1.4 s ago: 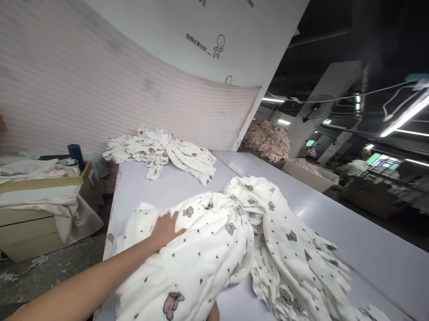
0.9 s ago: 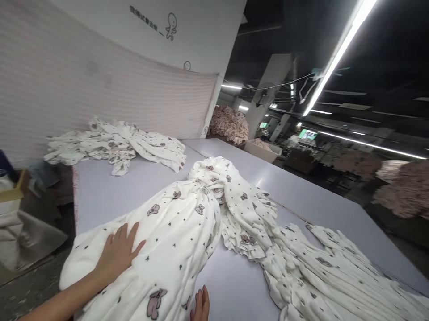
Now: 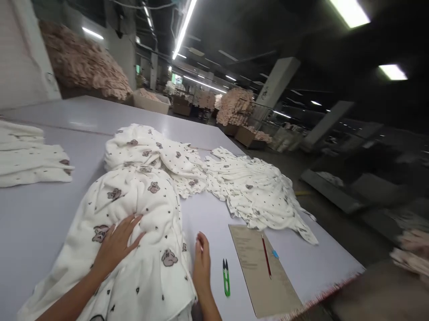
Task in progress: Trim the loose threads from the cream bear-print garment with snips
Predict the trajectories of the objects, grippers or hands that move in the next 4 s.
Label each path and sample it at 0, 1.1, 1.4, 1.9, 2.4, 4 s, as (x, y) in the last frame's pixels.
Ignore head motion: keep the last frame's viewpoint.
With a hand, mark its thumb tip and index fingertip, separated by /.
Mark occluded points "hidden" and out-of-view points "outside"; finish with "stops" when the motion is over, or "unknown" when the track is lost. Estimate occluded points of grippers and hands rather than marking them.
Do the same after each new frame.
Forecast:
cream bear-print garment: (127, 241) (142, 243) (137, 243) (138, 242) (136, 241) (134, 235)
green thread snips: (227, 278) (203, 282) (203, 269) (215, 277) (202, 294) hidden
left hand: (140, 234)/(141, 218) (190, 263)/(183, 269) (183, 263)/(177, 267) (187, 276)/(184, 281) (191, 270)/(189, 279) (190, 274)/(187, 281)
right hand: (199, 245)/(199, 236) (190, 288)/(199, 281) (198, 269)/(197, 269) (206, 275)/(198, 292) (187, 288)/(186, 294) unknown

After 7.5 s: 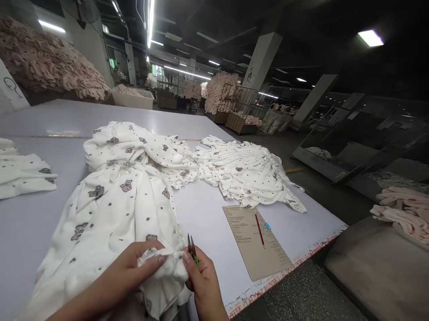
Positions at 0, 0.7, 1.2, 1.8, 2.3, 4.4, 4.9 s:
cream bear-print garment: (117, 232) (117, 232) (116, 231) (117, 232) (118, 232) (124, 235) (126, 232)
green thread snips: (193, 253) (194, 261) (195, 256) (186, 278) (190, 279) hidden hidden
left hand: (165, 253)/(167, 259) (165, 258)/(165, 257) (169, 273)/(172, 267) (173, 273)/(176, 284) (174, 271)/(180, 266) (192, 260)/(196, 234) unknown
right hand: (183, 252)/(180, 265) (182, 259)/(182, 266) (185, 253)/(185, 264) (177, 277)/(172, 286) (180, 276)/(178, 290) unknown

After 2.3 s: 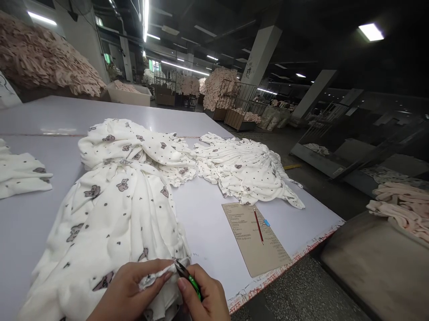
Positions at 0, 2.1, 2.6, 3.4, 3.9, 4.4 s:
cream bear-print garment: (114, 234) (122, 235) (123, 233) (126, 226) stops
green thread snips: (189, 279) hidden hidden (198, 260) (205, 258) (205, 264)
left hand: (173, 272)/(179, 267) (192, 259)/(195, 233) unknown

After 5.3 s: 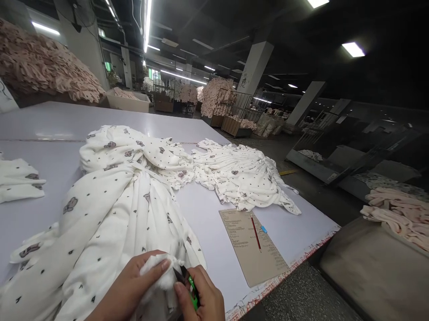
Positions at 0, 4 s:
green thread snips: (189, 286) (193, 300)
right hand: (177, 280)/(177, 287) (181, 297)/(186, 317)

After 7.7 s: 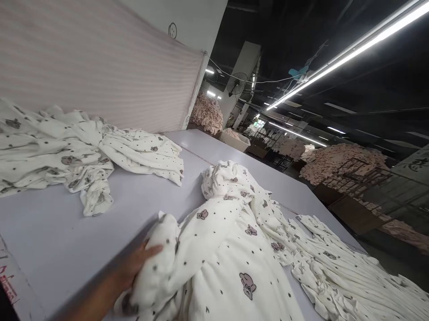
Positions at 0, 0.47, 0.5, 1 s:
cream bear-print garment: (218, 263) (214, 298) (214, 294) (215, 299)
left hand: (162, 242)/(166, 244) outside outside outside

